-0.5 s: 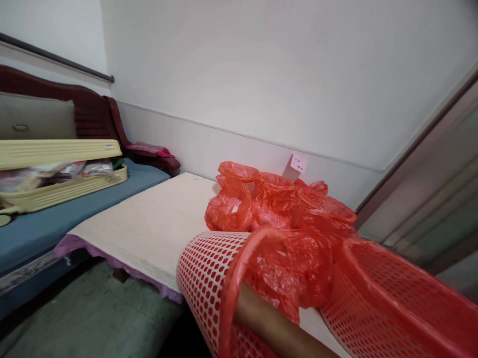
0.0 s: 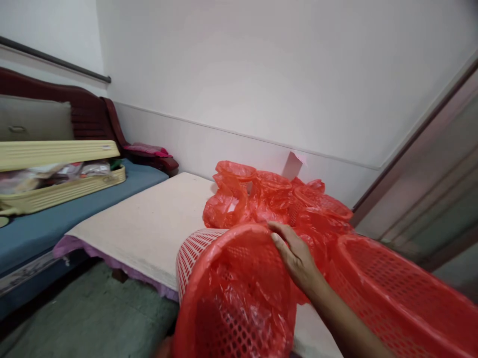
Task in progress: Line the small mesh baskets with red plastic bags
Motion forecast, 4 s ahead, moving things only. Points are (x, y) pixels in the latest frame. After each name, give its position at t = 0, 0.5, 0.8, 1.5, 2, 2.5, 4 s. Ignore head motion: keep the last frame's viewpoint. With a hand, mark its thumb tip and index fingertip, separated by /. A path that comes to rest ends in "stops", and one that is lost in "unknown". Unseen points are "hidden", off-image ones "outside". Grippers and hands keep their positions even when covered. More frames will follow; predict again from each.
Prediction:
small pink mesh basket: (233, 293) (215, 281) (209, 275) (207, 255) (202, 248) (202, 249) (199, 248)
red plastic bag liner: (239, 296) (215, 272) (209, 266) (207, 250) (202, 243) (203, 241) (201, 234)
right hand: (273, 235)/(267, 229) (257, 216)/(261, 223) (251, 220)/(254, 223) (248, 217)/(249, 216) (242, 216)/(238, 217) stops

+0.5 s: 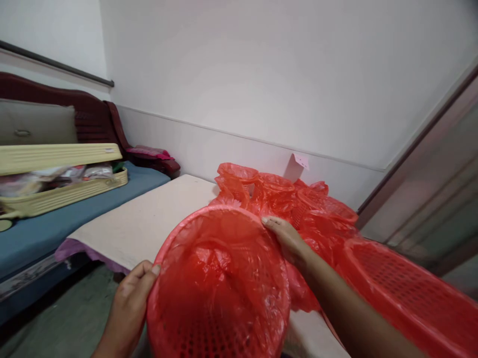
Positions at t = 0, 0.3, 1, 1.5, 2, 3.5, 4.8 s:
small pink mesh basket: (218, 288) (212, 281) (209, 261) (204, 253) (205, 253) (201, 253) (209, 252)
red plastic bag liner: (218, 278) (212, 272) (209, 255) (204, 247) (205, 245) (203, 238) (211, 233)
left hand: (161, 262)/(154, 283) (161, 244)/(153, 263) (161, 239)/(157, 254) (146, 223)/(151, 229) (166, 212)/(170, 218) (203, 289)/(194, 277) (184, 273)/(183, 273)
right hand: (260, 220)/(265, 228) (255, 224)/(258, 227) (251, 221)/(252, 220) (244, 220)/(241, 220) (245, 219)/(241, 219) (245, 219)/(241, 219) (262, 258)/(251, 243)

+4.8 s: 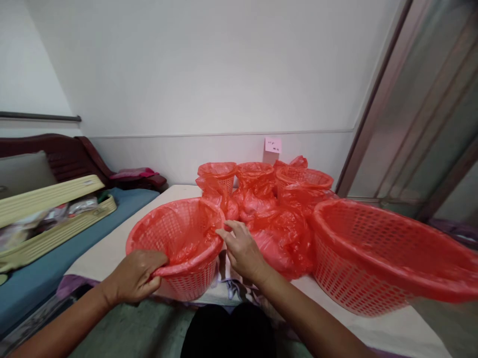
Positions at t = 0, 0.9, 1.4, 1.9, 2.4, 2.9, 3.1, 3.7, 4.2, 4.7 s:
left hand: (159, 275)/(160, 276) (180, 280)/(184, 263) (176, 267)/(174, 274) (160, 274)/(166, 264) (120, 272)/(124, 257) (136, 255)/(140, 248) (139, 259)/(142, 251) (134, 274)/(130, 280) (149, 275)/(165, 257) (152, 272)/(163, 247)
right hand: (230, 243)/(217, 233) (223, 240)/(217, 242) (199, 262)/(200, 254) (200, 263)/(208, 259) (198, 260)/(206, 260) (192, 263)/(204, 260) (192, 265)/(202, 260) (195, 261)/(204, 259) (195, 261)/(205, 261) (188, 262)/(193, 258)

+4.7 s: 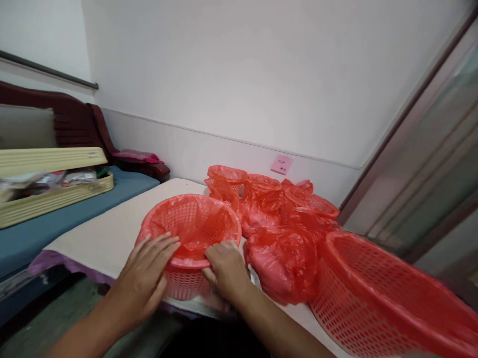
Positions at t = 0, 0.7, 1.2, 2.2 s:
red plastic bag liner: (191, 229) (184, 226) (190, 235) (185, 247)
left hand: (165, 270)/(183, 245) (155, 254)/(159, 257) (152, 266)/(158, 269) (140, 287)/(147, 291)
right hand: (201, 265)/(207, 262) (246, 253)/(242, 250) (240, 278)/(236, 278) (229, 264)/(229, 271)

